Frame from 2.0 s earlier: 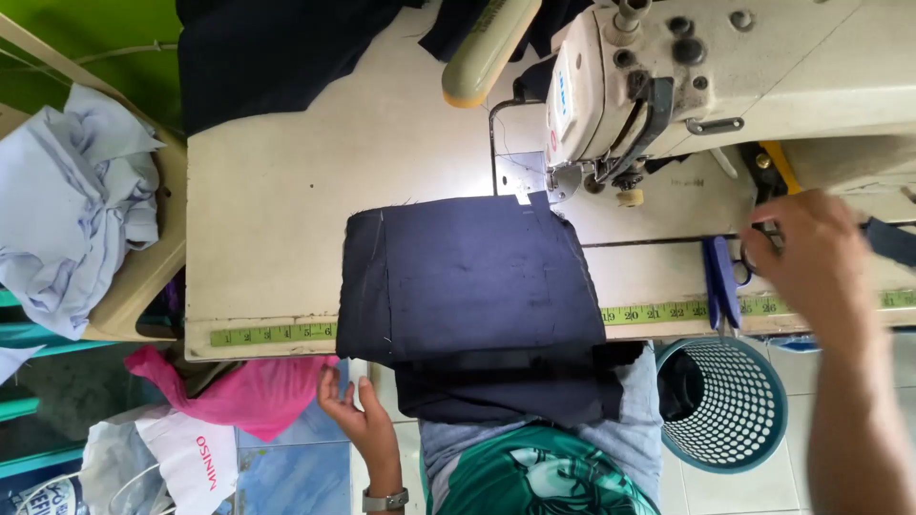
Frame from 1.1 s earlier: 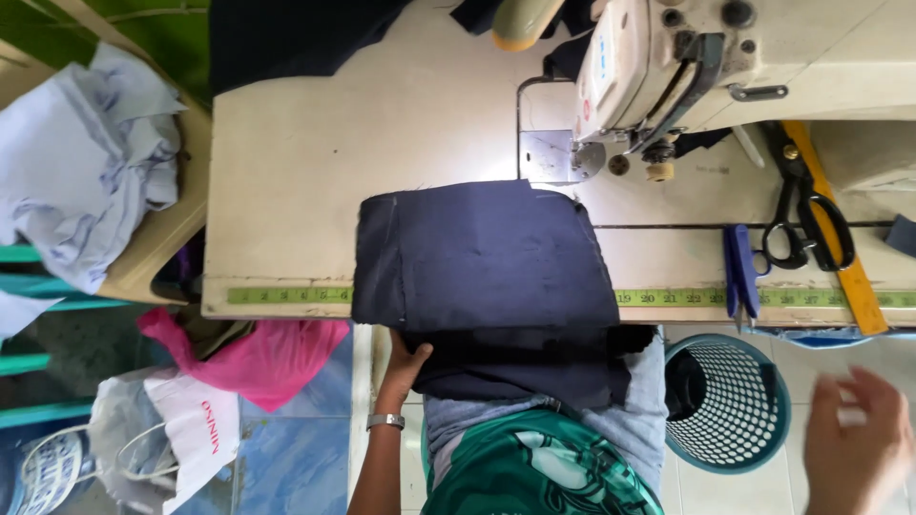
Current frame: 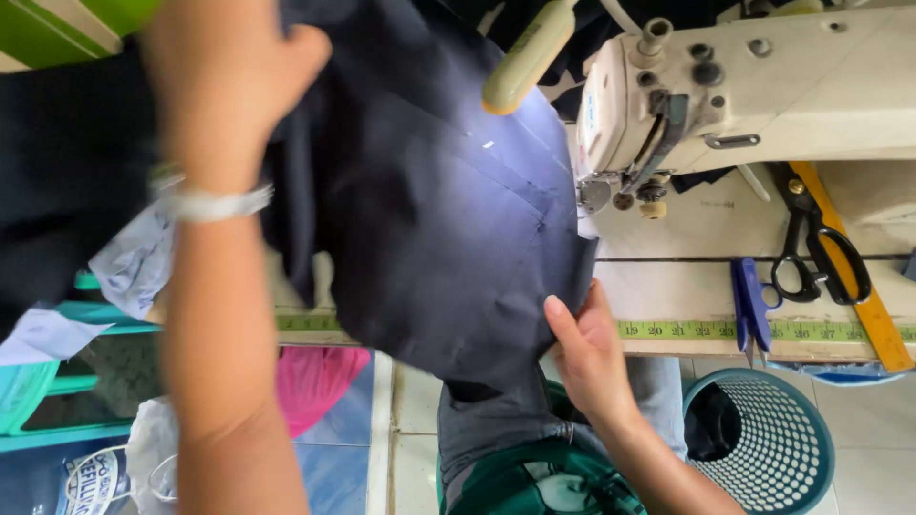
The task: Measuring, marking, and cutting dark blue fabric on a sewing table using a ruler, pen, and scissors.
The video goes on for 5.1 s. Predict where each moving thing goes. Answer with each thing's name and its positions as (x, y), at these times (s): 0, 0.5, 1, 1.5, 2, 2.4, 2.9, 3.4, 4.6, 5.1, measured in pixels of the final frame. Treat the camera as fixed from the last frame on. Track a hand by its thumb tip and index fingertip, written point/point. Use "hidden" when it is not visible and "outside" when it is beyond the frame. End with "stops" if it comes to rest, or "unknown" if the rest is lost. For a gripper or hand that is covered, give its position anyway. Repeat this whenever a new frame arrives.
black tailor's scissors: (810, 233) (810, 233) (807, 229) (827, 225) (693, 384) (660, 370) (639, 386) (623, 383) stops
navy trouser panel with pocket: (451, 236) (526, 239) (512, 241) stops
plain dark navy fabric panel: (86, 157) (350, 103) stops
left hand: (297, 36)/(252, 47) (542, 233)/(536, 193) (540, 247)/(532, 203) (568, 300)/(560, 304) (565, 262)/(574, 265) (589, 262)/(586, 270) (585, 260)/(584, 270) (451, 346)/(459, 334) (561, 277)/(552, 236) (558, 276)/(552, 233)
right hand: (556, 299)/(555, 283) (778, 306)/(786, 293) (804, 262)/(834, 235) (822, 272)/(866, 225) (717, 467)/(702, 402) (694, 435)/(667, 392) (668, 447)/(640, 404) (650, 452)/(632, 401) (619, 441)/(615, 401) (619, 439)/(621, 406)

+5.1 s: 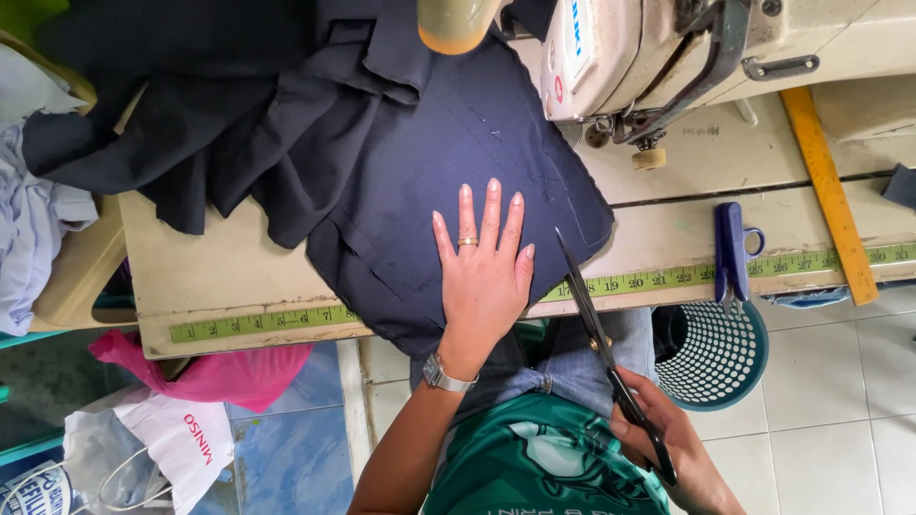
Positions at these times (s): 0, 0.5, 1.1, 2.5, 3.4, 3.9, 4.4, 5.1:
black tailor's scissors: (605, 358) (603, 359) (592, 330) (595, 301) (824, 163) (804, 183) stops
navy trouser panel with pocket: (461, 200) (461, 200) (461, 200) (461, 200) (461, 200) (461, 200) (461, 200) (273, 259)
left hand: (531, 247)/(520, 197) (531, 245)/(518, 195) (531, 245)/(517, 194) (534, 248)/(522, 197) (571, 233)/(568, 240) (684, 405)/(662, 356) (324, 359)/(326, 335) (97, 226)/(141, 209)
right hand: (609, 418)/(605, 374) (610, 423)/(605, 377) (595, 392)/(592, 346) (600, 357)/(591, 319) (812, 215)/(857, 164) (675, 429)/(674, 396) (575, 384)/(580, 340) outside/(319, 513)

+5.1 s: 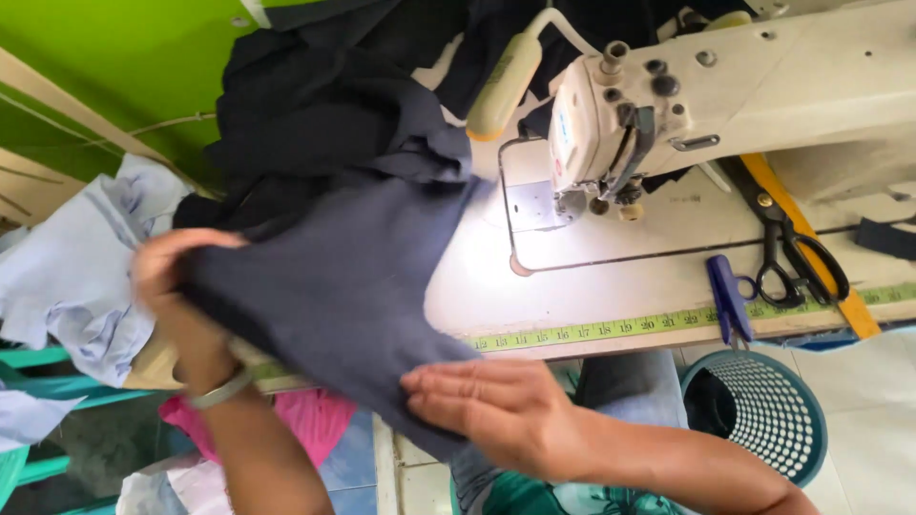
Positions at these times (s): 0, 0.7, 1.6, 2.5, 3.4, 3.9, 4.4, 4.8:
navy trouser panel with pocket: (351, 293) (469, 313) (452, 316) (444, 318) (490, 359) (601, 437) (644, 457) (582, 408)
left hand: (263, 250)/(287, 242) (448, 224)/(449, 196) (540, 232)/(548, 227) (494, 294)/(510, 284) (433, 306)/(436, 263) (381, 424)/(379, 424) (388, 394)/(391, 389) (367, 365)/(363, 347)
right hand: (422, 433)/(405, 406) (639, 297)/(638, 285) (632, 294)/(623, 279) (629, 350)/(631, 317) (639, 399)/(616, 384) unknown

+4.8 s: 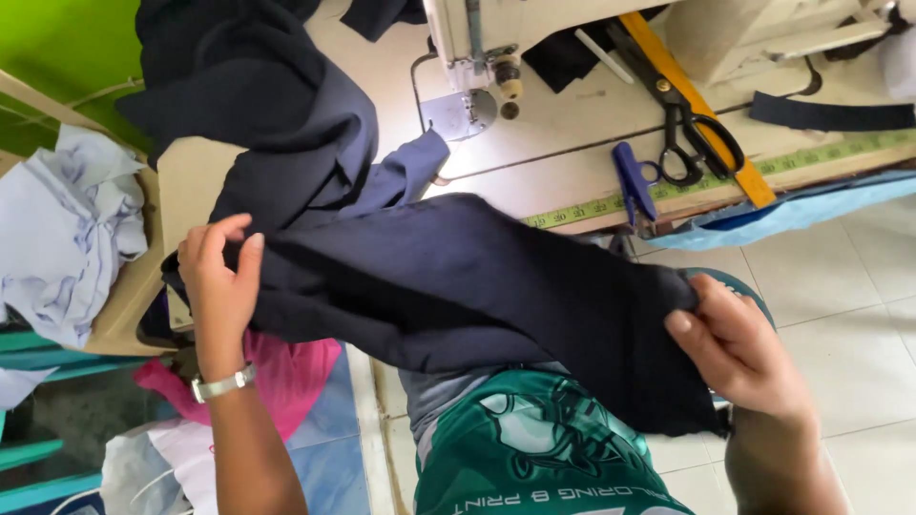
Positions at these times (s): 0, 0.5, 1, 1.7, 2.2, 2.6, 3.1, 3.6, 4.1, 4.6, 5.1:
navy trouser panel with pocket: (501, 293) (442, 309) (443, 307) (405, 284) (501, 254) (430, 343) (504, 346) (512, 316) (526, 309) (525, 308) (513, 313)
plain dark navy fabric panel: (279, 100) (279, 100) (279, 100) (279, 100) (279, 100) (279, 100) (279, 100) (279, 100) (279, 100) (279, 100) (285, 126)
left hand: (262, 240)/(257, 224) (403, 262)/(409, 236) (367, 264)/(371, 267) (363, 235)/(343, 238) (350, 299)/(364, 278) (230, 340)/(263, 299) (427, 309)/(424, 295) (442, 245)/(428, 230) (438, 336)/(420, 299) (442, 328)/(441, 332) (208, 113)/(200, 131)
right hand: (674, 310)/(707, 328) (438, 324)/(422, 199) (448, 396)/(439, 373) (409, 331)/(405, 267) (538, 150)/(515, 158) (545, 307)/(529, 306) (580, 306)/(575, 300) (583, 245)/(587, 240) (612, 269)/(607, 258) (630, 279)/(627, 273) (567, 267)/(553, 263)

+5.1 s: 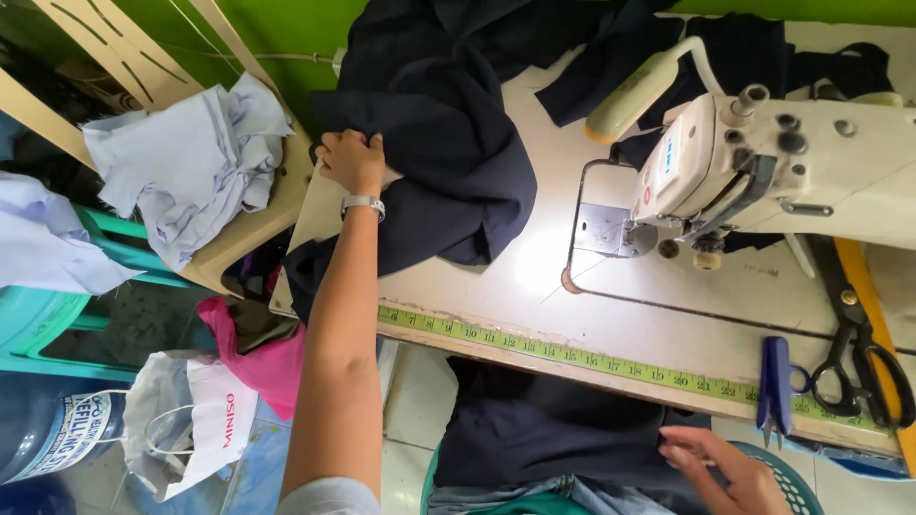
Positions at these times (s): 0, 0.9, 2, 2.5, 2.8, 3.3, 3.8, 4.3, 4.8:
plain dark navy fabric panel: (437, 164) (355, 207) hidden (463, 513) (480, 458) outside outside (566, 510) outside
left hand: (380, 133)/(366, 144) (333, 303)/(323, 285) (141, 252)/(184, 264) unknown
right hand: (676, 450)/(657, 433) (433, 267)/(443, 273) (452, 399)/(435, 365) unknown

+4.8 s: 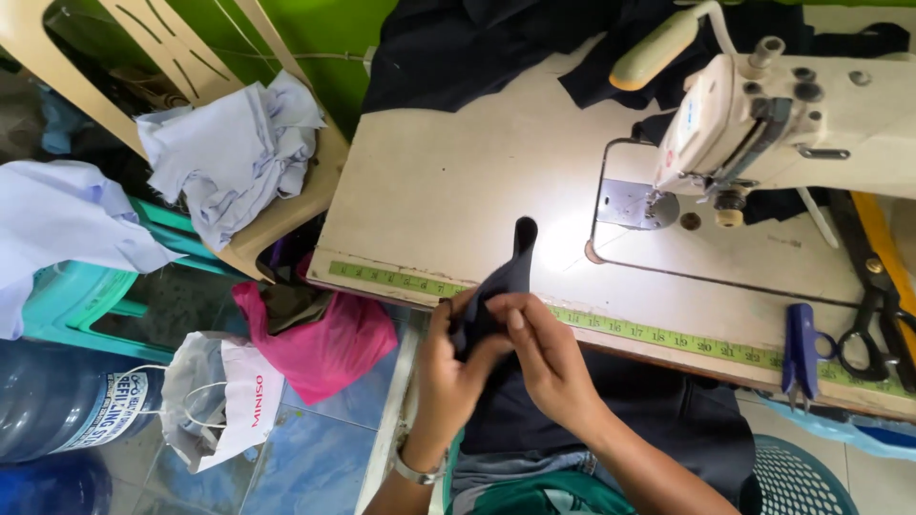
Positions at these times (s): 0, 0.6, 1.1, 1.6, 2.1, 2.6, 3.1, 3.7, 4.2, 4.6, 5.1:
plain dark navy fabric panel: (494, 308) (449, 331) (422, 309) (428, 290) (468, 274) (482, 272) (517, 292) (500, 290) (384, 335) (417, 322) (492, 182)
left hand: (485, 323)/(477, 303) (421, 313)/(431, 306) (376, 276)/(391, 265) (372, 253)/(383, 241) (355, 234)/(375, 219) (321, 237)/(338, 190) (483, 259)/(491, 254) (440, 226)/(444, 225) (394, 247)/(406, 237) (390, 240)/(390, 247) unknown
right hand: (511, 318)/(491, 312) (516, 245)/(465, 235) (482, 264)/(462, 245) (502, 227)/(496, 212) (557, 226)/(565, 230) (579, 215)/(596, 218) (598, 247)/(623, 242) (578, 278)/(600, 268) (420, 261)/(424, 260) (412, 265)/(413, 261) (586, 209)/(585, 166)

